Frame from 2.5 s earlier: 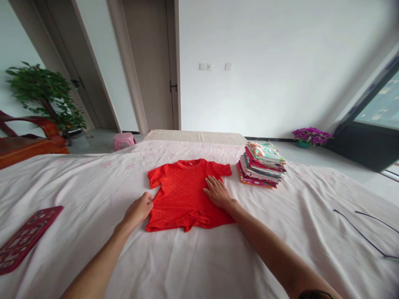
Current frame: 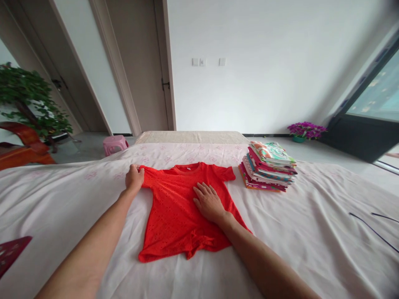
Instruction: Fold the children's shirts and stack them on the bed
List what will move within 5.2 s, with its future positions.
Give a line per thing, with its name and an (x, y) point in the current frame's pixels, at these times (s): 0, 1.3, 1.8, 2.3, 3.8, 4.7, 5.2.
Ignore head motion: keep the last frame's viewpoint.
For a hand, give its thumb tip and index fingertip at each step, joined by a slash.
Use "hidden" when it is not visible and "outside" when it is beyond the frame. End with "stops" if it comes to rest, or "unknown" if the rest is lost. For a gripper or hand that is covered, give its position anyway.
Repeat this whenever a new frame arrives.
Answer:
left hand: (143, 169)/(140, 168) (152, 259)/(147, 262) (162, 236)/(155, 242) (171, 180)/(167, 174) (176, 178)/(175, 173) (194, 240)/(195, 239) (187, 226)/(187, 226)

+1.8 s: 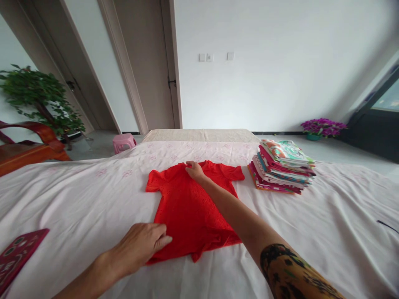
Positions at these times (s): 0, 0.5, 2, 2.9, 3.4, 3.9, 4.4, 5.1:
red children's T-shirt: (190, 208) (194, 208) (194, 208) (195, 205) stops
left hand: (169, 236)/(163, 242) (178, 179)/(174, 172) (184, 177)/(182, 171) (202, 243)/(203, 241) (195, 227)/(195, 227) (196, 227)/(196, 224) (202, 238)/(205, 235) (199, 237)/(202, 234)
right hand: (188, 168)/(185, 166) (207, 194)/(210, 181) (206, 188)/(210, 176) (221, 209)/(217, 197) (211, 253)/(203, 247) (198, 244)/(201, 238) (224, 228)/(214, 214) (222, 228)/(216, 224)

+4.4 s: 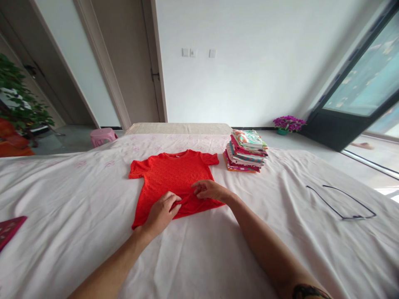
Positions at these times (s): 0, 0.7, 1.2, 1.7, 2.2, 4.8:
left hand: (179, 205)/(182, 203) (177, 205)/(180, 203) (181, 210)/(183, 211) (170, 192)/(173, 192) (136, 163)/(136, 161) (142, 201)/(147, 190)
right hand: (198, 197)/(191, 189) (197, 197)/(191, 195) (199, 192)/(198, 194) (194, 191)/(190, 183) (194, 192)/(189, 184) (159, 148)/(160, 151)

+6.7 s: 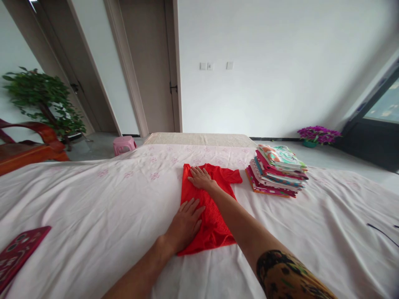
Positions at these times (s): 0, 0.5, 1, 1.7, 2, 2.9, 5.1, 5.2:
left hand: (199, 221)/(205, 207) (203, 224)/(205, 207) (197, 218)/(201, 207) (185, 193)/(191, 187) (191, 176)/(192, 169) (203, 179)/(199, 171) unknown
right hand: (188, 178)/(189, 169) (202, 178)/(205, 170) (211, 190)/(213, 178) (214, 192)/(209, 189) (215, 191)/(213, 192) (214, 189)/(214, 188) (213, 208)/(205, 205) (214, 194)/(208, 189)

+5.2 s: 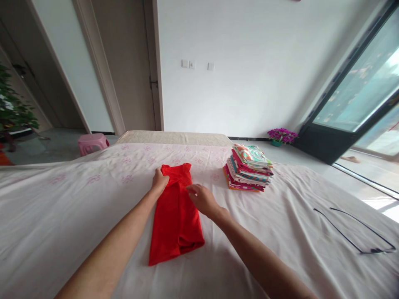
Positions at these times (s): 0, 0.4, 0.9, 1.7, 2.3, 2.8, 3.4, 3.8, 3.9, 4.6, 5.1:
left hand: (168, 176)/(164, 166) (170, 176)/(170, 169) (168, 182)/(166, 173) (172, 198)/(173, 185) (160, 237)/(171, 227) (149, 259)/(162, 253) (156, 264)/(162, 255) (156, 229)/(161, 221) (158, 221)/(161, 215) (159, 223)/(163, 215) (158, 240)/(173, 227)
right hand: (191, 194)/(185, 190) (179, 190)/(180, 178) (185, 173)/(188, 165) (175, 206)/(176, 189) (194, 230)/(185, 217) (200, 236)/(188, 234) (199, 253)/(185, 242) (195, 229)/(188, 221) (195, 217)/(189, 212) (195, 215)/(195, 203) (197, 217)/(196, 210)

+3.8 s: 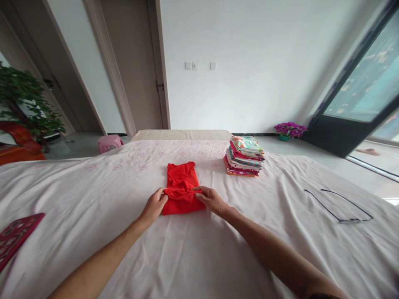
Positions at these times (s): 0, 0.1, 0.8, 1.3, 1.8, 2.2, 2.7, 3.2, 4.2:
red children's T-shirt: (182, 190) (182, 189) (183, 187) (183, 186) (183, 181) (178, 192) (179, 185) stops
left hand: (168, 195)/(171, 192) (169, 191)/(171, 189) (170, 192)/(172, 187) (169, 204)/(180, 196) (172, 188)/(176, 186) (169, 195)/(170, 187) (165, 176)/(166, 179) (167, 176)/(168, 168) (171, 178)/(172, 174)
right hand: (196, 195)/(191, 192) (196, 189)/(192, 187) (197, 189)/(197, 181) (198, 189)/(197, 185) (200, 198)/(189, 190) (195, 194)/(192, 197) (193, 173)/(190, 176) (189, 170)/(189, 164) (186, 176)/(185, 170)

